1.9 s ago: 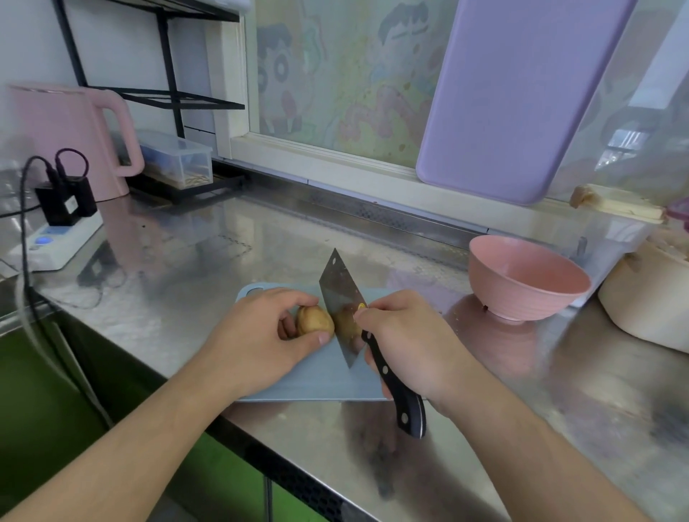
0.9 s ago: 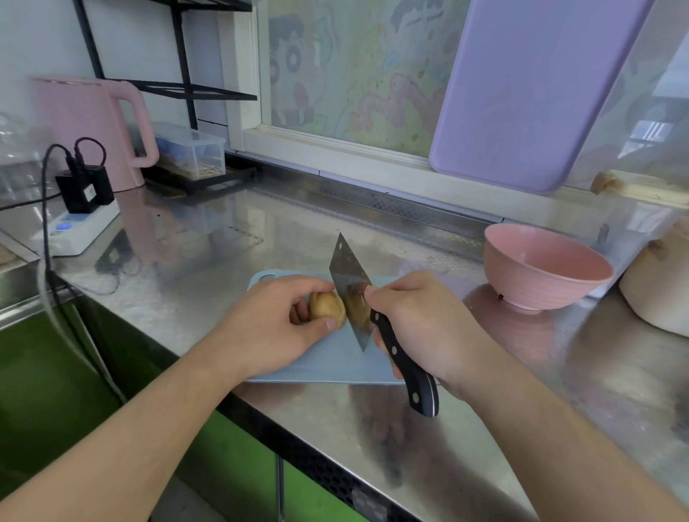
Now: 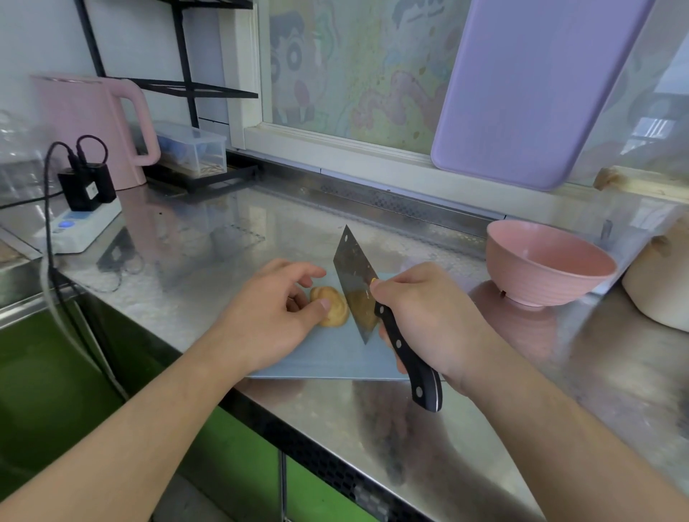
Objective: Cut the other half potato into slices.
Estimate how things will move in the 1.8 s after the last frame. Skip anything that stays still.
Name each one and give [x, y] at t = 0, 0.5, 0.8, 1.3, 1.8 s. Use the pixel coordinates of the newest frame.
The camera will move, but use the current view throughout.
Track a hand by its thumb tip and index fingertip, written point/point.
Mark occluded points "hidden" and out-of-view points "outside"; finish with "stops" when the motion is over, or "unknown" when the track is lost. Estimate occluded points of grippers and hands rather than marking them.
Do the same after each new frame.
left hand: [323, 296]/[330, 275] [318, 294]/[336, 277] [333, 307]/[340, 289] [338, 316]/[336, 289] [337, 316]/[337, 290]

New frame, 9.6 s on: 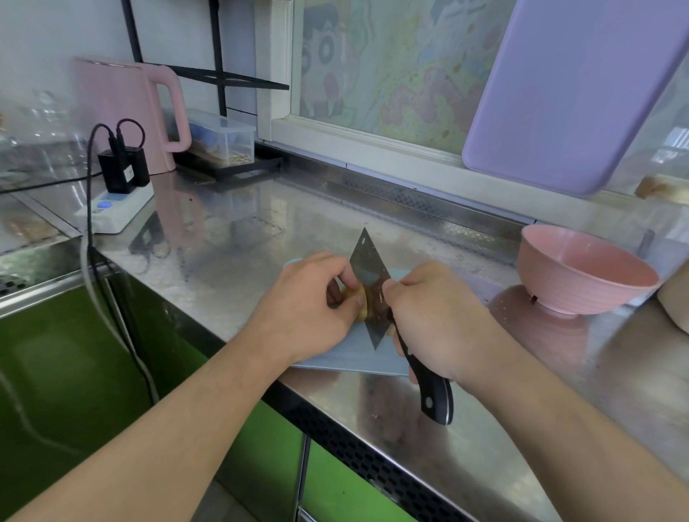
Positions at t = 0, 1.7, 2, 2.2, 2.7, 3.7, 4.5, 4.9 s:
left hand: [361, 296]/[355, 297] [351, 300]/[352, 301] [344, 303]/[346, 302] [343, 304]/[350, 300] [345, 291]/[351, 295] [342, 283]/[345, 285] [341, 286]/[345, 290] [338, 287]/[343, 291]

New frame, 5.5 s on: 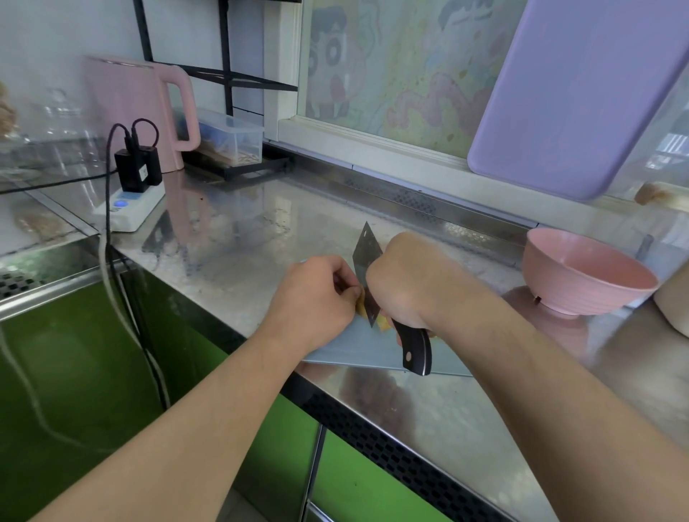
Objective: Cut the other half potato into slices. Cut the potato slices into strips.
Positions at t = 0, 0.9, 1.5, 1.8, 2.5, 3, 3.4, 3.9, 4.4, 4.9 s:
black-handled steel cleaver: [376, 284] [403, 281] [404, 284] [405, 294] [408, 293] [408, 293] [415, 282] [403, 278] [379, 305] [375, 297]
left hand: [351, 287]/[357, 292] [362, 293]/[363, 292] [372, 243]/[384, 245] [441, 236]/[436, 262] [464, 241]/[414, 264] [462, 238]/[397, 268] [443, 191]/[439, 224] [396, 242]/[392, 254] [383, 275]/[388, 284] [395, 257]/[391, 268]
right hand: [387, 278]/[398, 295] [421, 279]/[421, 311] [416, 287]/[418, 306] [418, 293]/[421, 308] [426, 284]/[415, 300] [429, 282]/[421, 296] [430, 277]/[435, 291] [420, 294]/[440, 309] [408, 321]/[405, 322] [417, 320]/[405, 314]

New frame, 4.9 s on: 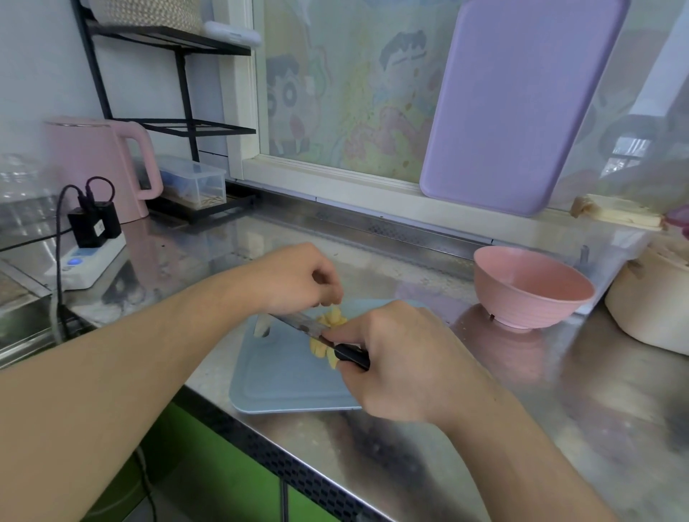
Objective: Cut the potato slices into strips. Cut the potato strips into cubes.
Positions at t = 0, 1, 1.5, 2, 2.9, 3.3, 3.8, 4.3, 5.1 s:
black-handled steel cleaver: [319, 336] [403, 289] [406, 287] [408, 286] [405, 286] [404, 287] [398, 290] [389, 301] [378, 311]
yellow potato half: [327, 337] [343, 342] [345, 333] [347, 348] [340, 344] [339, 335] [335, 339] [321, 331] [326, 344]
left hand: [340, 292]/[337, 303] [348, 316]/[354, 312] [369, 336]/[361, 330] [352, 312]/[341, 328] [340, 318]/[309, 338] [364, 342]/[353, 302] [341, 352]/[358, 317] [315, 341]/[341, 318] [337, 346]/[341, 299]
right hand: [354, 358]/[344, 351] [413, 294]/[414, 307] [414, 290]/[418, 305] [415, 289]/[422, 306] [415, 291]/[422, 306] [411, 291]/[417, 306] [408, 296]/[411, 313] [399, 305]/[405, 324] [389, 315]/[390, 331]

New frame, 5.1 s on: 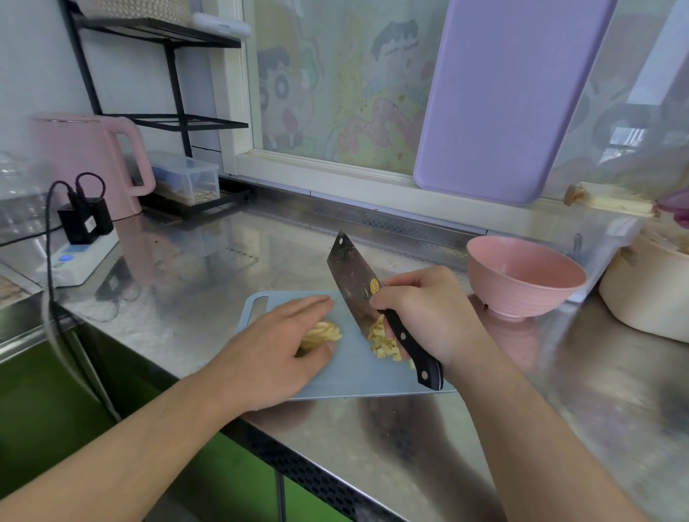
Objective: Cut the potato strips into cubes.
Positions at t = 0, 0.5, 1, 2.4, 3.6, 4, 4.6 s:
black-handled steel cleaver: [369, 301] [353, 318] [351, 316] [348, 318] [347, 321] [356, 315] [360, 313]
left hand: [330, 337]/[333, 291] [327, 334]/[322, 293] [335, 338]/[321, 305] [301, 314]/[307, 307] [310, 368]/[304, 307] [323, 344]/[320, 312] [332, 321]/[341, 302]
right hand: [380, 305]/[382, 321] [365, 326]/[372, 336] [363, 324]/[375, 334] [361, 327]/[368, 330] [359, 328]/[363, 336] [368, 325]/[372, 333] [374, 321]/[379, 331]

